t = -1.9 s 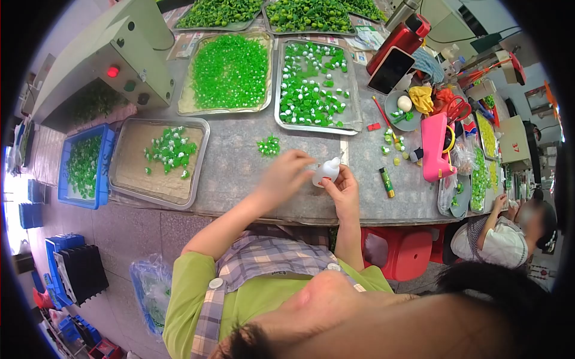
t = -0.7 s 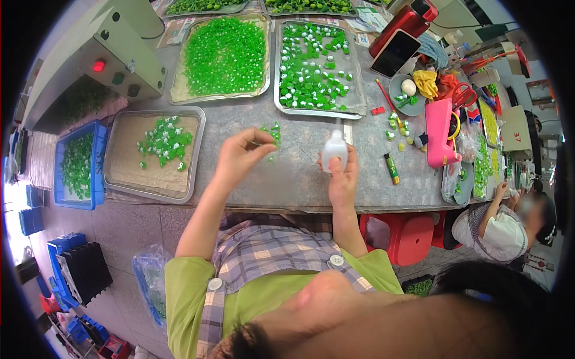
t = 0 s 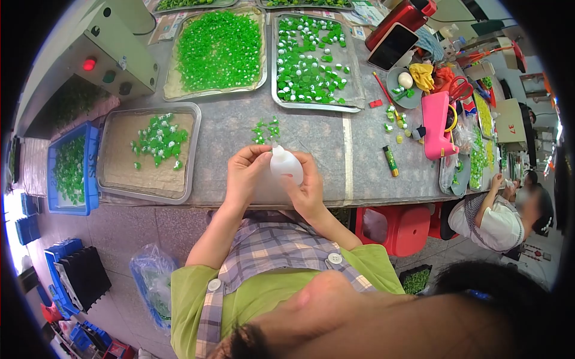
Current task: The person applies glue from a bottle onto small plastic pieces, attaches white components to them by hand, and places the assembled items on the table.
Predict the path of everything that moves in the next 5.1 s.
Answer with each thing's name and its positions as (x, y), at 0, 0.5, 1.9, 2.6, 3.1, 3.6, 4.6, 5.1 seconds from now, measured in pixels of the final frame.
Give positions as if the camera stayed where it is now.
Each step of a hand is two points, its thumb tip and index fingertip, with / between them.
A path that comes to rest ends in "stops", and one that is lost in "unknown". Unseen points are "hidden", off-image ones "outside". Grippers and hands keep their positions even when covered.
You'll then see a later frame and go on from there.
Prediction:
white glue bottle: (286, 166) (350, 159) (326, 174) (325, 173) (333, 172) (328, 170) (327, 174) (339, 168)
left hand: (269, 154)/(270, 149) (258, 158)/(261, 154) (260, 158)/(263, 162) unknown
right hand: (281, 177)/(288, 156) (358, 166)/(355, 149) (321, 181)/(335, 164) (321, 180)/(333, 163) (332, 184)/(340, 162) (325, 178)/(336, 162) (329, 184)/(334, 165) (340, 172)/(346, 160)

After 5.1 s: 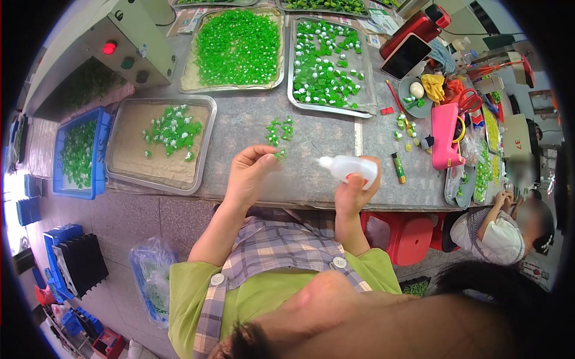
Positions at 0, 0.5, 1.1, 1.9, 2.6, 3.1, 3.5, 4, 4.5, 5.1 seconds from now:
white glue bottle: (351, 169) (388, 141) stops
small green plastic piece: (279, 155) (261, 145) (256, 148) (283, 156) (290, 163) (294, 170) stops
white and green plastic component: hidden hidden hidden (307, 156) (298, 162) (300, 171) (300, 173) (305, 173) (304, 171) (301, 169)
left hand: (271, 155)/(273, 152) (255, 143)/(258, 141) (251, 148)/(253, 146) (278, 156)/(280, 154) (285, 162)/(285, 160) (289, 172)/(287, 169) (289, 175)/(287, 171) (292, 177)/(294, 170) (289, 175)/(293, 167) (285, 175)/(291, 166)
right hand: (352, 172)/(358, 161) (383, 142)/(395, 132) (338, 101)/(337, 94) (307, 161)/(305, 147) (302, 167)/(300, 155) (303, 175)/(302, 165) (304, 175)/(300, 161) (308, 175)/(304, 165) (309, 172)/(304, 164) (306, 170)/(301, 161)

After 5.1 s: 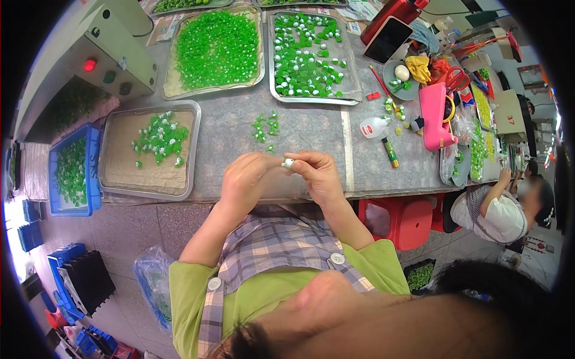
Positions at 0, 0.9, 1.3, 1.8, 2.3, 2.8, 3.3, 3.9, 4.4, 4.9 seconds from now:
white glue bottle: (374, 127) (374, 127) (374, 128) (365, 132) (293, 164) (337, 150) (341, 169) (329, 169) (330, 169) (334, 165)
small green plastic piece: hidden hidden hidden (259, 135) (270, 156) stops
left hand: (273, 170)/(278, 161) (164, 149)/(158, 144) (256, 139)/(251, 133) (257, 138)/(252, 136) (267, 155)/(271, 148) (265, 156)/(270, 154) stops
right hand: (294, 163)/(288, 155) (343, 139)/(340, 130) (379, 129)/(394, 124) (354, 133)/(359, 129) (287, 176)/(284, 159) (334, 161)/(336, 138) (340, 180)/(351, 157) (321, 174)/(337, 159) (322, 174)/(337, 160) (327, 169)/(341, 156)

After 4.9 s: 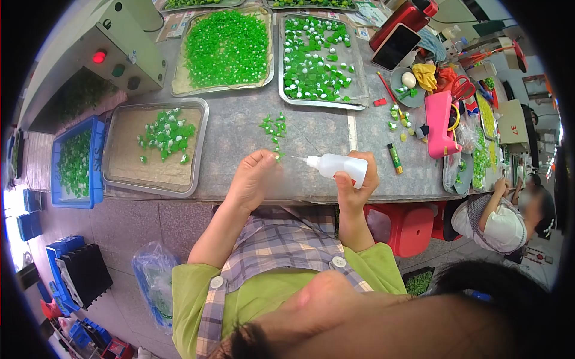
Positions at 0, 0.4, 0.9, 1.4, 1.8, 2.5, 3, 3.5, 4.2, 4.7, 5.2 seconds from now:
white glue bottle: (341, 168) (347, 171) (340, 172) (378, 133) stops
small green plastic piece: (278, 158) (278, 157) (277, 156) (265, 147) (243, 134) (265, 144) (280, 153) (287, 158) (289, 164) (291, 164) (297, 167)
white and green plastic component: hidden hidden hidden hidden hidden (302, 125) (307, 153) (295, 159) (294, 166) (298, 164) (303, 165)
right hand: (334, 172)/(348, 160) (345, 178)/(354, 163) (335, 176)/(347, 165) (376, 135)/(384, 128) (380, 127)/(397, 120) (307, 125)/(299, 115) (311, 155)/(304, 145) (300, 162)/(295, 151) (298, 168)/(295, 160) (302, 170)/(299, 155) (307, 169)/(302, 159)

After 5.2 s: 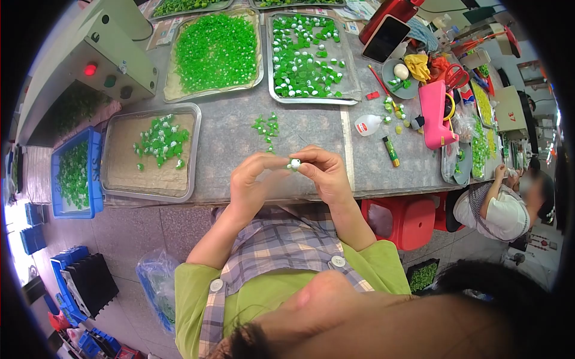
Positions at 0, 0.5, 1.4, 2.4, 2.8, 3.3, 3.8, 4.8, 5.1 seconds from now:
white glue bottle: (368, 125) (368, 125) (368, 125) (368, 125) (368, 125) (371, 125) (377, 129) (284, 168) (299, 162)
small green plastic piece: (289, 166) (290, 167) (287, 165) (274, 168) (199, 142) hidden hidden hidden hidden
white and green plastic component: (296, 163) (296, 166) (293, 164) (280, 167) (205, 140) hidden hidden hidden hidden
left hand: (284, 170)/(283, 163) (284, 171)/(284, 163) (284, 169)/(284, 161) (270, 172)/(269, 166) (203, 148)/(199, 144) (258, 120)/(253, 117) (262, 120)/(256, 117) (265, 156)/(264, 150) (261, 156)/(260, 149)
right hand: (299, 167)/(294, 158) (301, 170)/(296, 157) (298, 167)/(294, 157) (285, 171)/(281, 162) (336, 143)/(344, 127) (360, 125)/(369, 120) (369, 127)/(371, 122) (289, 176)/(280, 153) (305, 167)/(295, 147)

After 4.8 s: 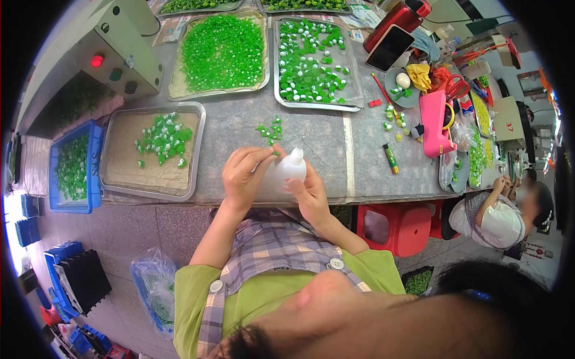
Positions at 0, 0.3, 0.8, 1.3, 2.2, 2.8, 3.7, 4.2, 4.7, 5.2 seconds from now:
white glue bottle: (290, 171) (304, 165) (347, 165) (334, 172) (330, 170) (341, 174) (337, 171) (333, 167) (344, 167) (370, 138)
small green plastic piece: (276, 153) (273, 153) (271, 158) (272, 158) (273, 159) (272, 158) (270, 159) (272, 159) (273, 159) (261, 151)
right hand: (294, 179)/(285, 156) (310, 171)/(300, 150) (346, 172)/(355, 156) (324, 178)/(340, 163) (321, 175)/(337, 162) (339, 182)/(351, 166) (333, 177)/(345, 164) (329, 171)/(340, 161) (345, 170)/(351, 160) (367, 138)/(375, 132)

